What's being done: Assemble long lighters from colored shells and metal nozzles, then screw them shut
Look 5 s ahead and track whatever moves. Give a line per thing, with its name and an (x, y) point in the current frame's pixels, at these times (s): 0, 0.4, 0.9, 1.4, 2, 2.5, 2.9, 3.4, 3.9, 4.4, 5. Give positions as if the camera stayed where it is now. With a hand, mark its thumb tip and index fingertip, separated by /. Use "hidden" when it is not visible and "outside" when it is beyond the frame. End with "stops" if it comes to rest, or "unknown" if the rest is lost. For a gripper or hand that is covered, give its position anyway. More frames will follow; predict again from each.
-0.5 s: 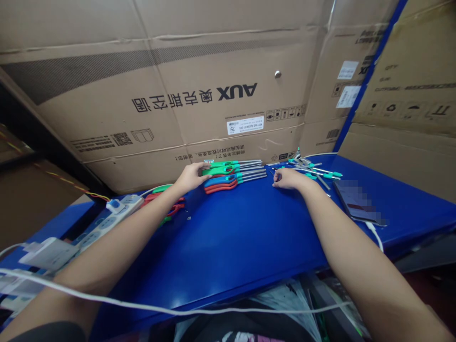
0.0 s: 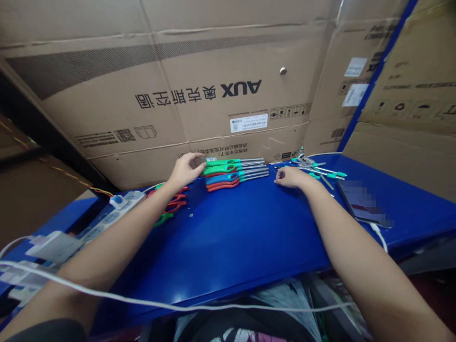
green lighter shell half: (160, 188) (174, 185) (173, 183) (193, 177) (238, 213) (231, 211) (233, 207) (231, 207) (233, 206) (236, 205) (230, 204)
green lighter shell half: (160, 186) (174, 183) (173, 181) (192, 174) (239, 209) (233, 205) (242, 193) (240, 221) (240, 221) (239, 218) (234, 218)
left hand: (204, 164)/(203, 157) (182, 183)/(177, 184) (185, 179)/(182, 178) (210, 176)/(207, 178) (240, 219)/(240, 205) (226, 216)/(223, 209) (223, 214)/(218, 206) (225, 215)/(220, 205) (226, 215)/(223, 209) (232, 226)/(231, 219) (226, 223)/(228, 218)
right hand: (277, 183)/(277, 182) (275, 165)/(281, 172) (272, 161)/(277, 171) (259, 159)/(261, 170) (246, 208)/(249, 206) (251, 213)/(253, 209) (252, 190)/(257, 193) (249, 217)/(255, 213) (249, 215)/(262, 208) (252, 191)/(256, 191) (308, 172)/(312, 167)

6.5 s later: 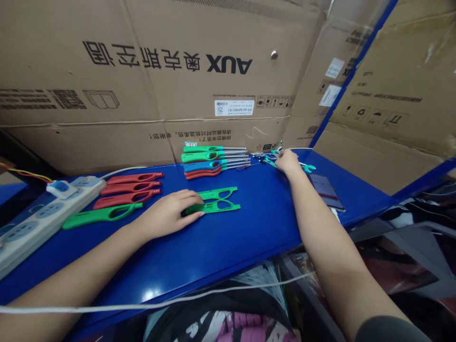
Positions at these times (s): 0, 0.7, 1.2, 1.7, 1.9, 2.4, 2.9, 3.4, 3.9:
metal nozzle with teal collar and white wire: hidden (280, 154) (239, 165) (237, 200) (237, 195) (239, 197) (239, 197) (236, 198) (235, 199)
left hand: (203, 213)/(206, 208) (202, 213)/(204, 208) (204, 199)/(191, 166) (202, 196)/(203, 193) (205, 198)/(207, 197) (208, 203)/(211, 203) stops
right hand: (277, 156)/(276, 155) (270, 151)/(269, 149) (234, 170)/(234, 167) (232, 201)/(229, 203) (234, 199)/(232, 199) (234, 202)/(237, 200) (234, 202)/(237, 200) (225, 206)/(222, 199) (224, 208)/(225, 203)

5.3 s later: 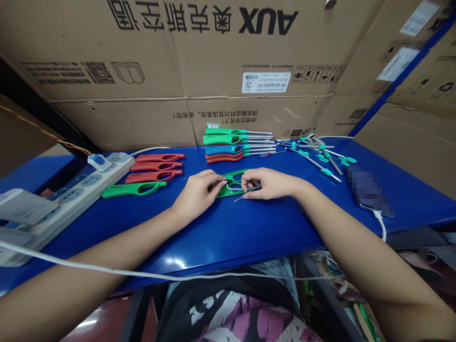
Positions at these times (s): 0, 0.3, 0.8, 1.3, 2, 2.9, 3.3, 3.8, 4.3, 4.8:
metal nozzle with teal collar and white wire: (255, 187) (256, 187) (256, 187) (255, 187) (255, 189) (254, 187) (254, 186) (256, 184) (259, 185) (267, 187)
left hand: (225, 182)/(228, 183) (227, 186)/(229, 186) (227, 188)/(229, 190) (227, 190)/(229, 191) (221, 198)/(225, 189) (224, 201)/(231, 198) (224, 201)/(230, 199) (223, 201)/(227, 187) (223, 200)/(226, 193) (224, 200)/(231, 194)
right hand: (245, 198)/(248, 194) (245, 198)/(248, 194) (245, 198)/(248, 194) (245, 198)/(248, 194) (243, 201)/(248, 195) (245, 195)/(245, 189) (245, 195)/(246, 189) (244, 192)/(246, 188) (243, 191)/(239, 188) (281, 152)/(280, 148)

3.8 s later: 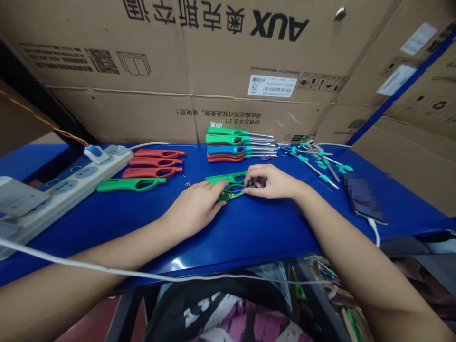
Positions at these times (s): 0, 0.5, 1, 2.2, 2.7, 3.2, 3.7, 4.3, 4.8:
metal nozzle with teal collar and white wire: (258, 186) (260, 188) (268, 190) stops
small teal plastic trigger: hidden hidden hidden hidden hidden hidden (293, 132) (271, 175) (270, 175)
left hand: (222, 202)/(227, 188) (223, 201)/(226, 193) (224, 200)/(231, 195) (229, 197)/(231, 197) (229, 196)/(230, 199) (229, 200)/(230, 201) (231, 200)/(230, 203) (231, 201)/(233, 198) (232, 201)/(234, 192)
right hand: (245, 193)/(247, 190) (243, 193)/(240, 189) (282, 156)/(281, 152) (299, 150)/(295, 147) (285, 158)/(281, 143) (283, 150)/(278, 148) (299, 135)/(297, 137) (271, 167)/(271, 167) (266, 171)/(272, 171)

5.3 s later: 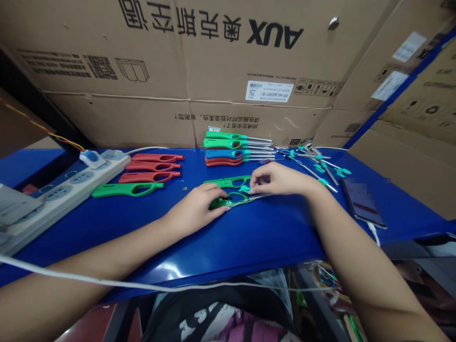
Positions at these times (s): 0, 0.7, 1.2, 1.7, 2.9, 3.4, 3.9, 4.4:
metal nozzle with teal collar and white wire: (263, 196) (263, 196) (252, 197) (251, 197) (250, 194) (257, 192) stops
small teal plastic trigger: (244, 189) (234, 196) (232, 198) (231, 197) (230, 197) (228, 196) (234, 195) (233, 197)
left hand: (229, 207)/(229, 199) (229, 207)/(228, 200) (228, 207)/(228, 200) (228, 207)/(226, 199) (230, 200)/(228, 200) (229, 200)/(226, 200) stops
right hand: (250, 193)/(253, 192) (244, 198)/(243, 200) (242, 199)/(242, 201) (241, 197)/(243, 201) (234, 205)/(232, 197) (248, 200)/(248, 196) (252, 197)/(253, 194) (249, 202)/(253, 200)

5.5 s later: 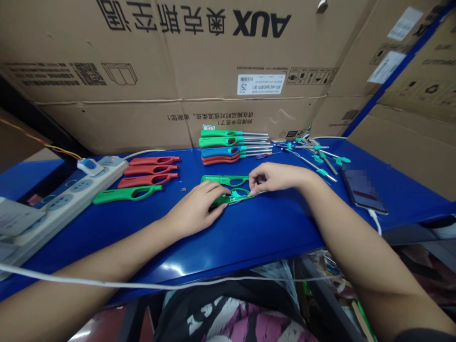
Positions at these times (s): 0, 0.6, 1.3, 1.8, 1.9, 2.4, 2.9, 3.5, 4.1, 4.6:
right hand: (250, 196)/(254, 193) (301, 143)/(298, 139) (289, 156)/(285, 147) (296, 152)/(291, 146) (302, 148)/(297, 143) (309, 154)/(310, 151) (314, 155)/(313, 151) (310, 154)/(310, 147) (308, 155)/(307, 153) (313, 140)/(316, 144)

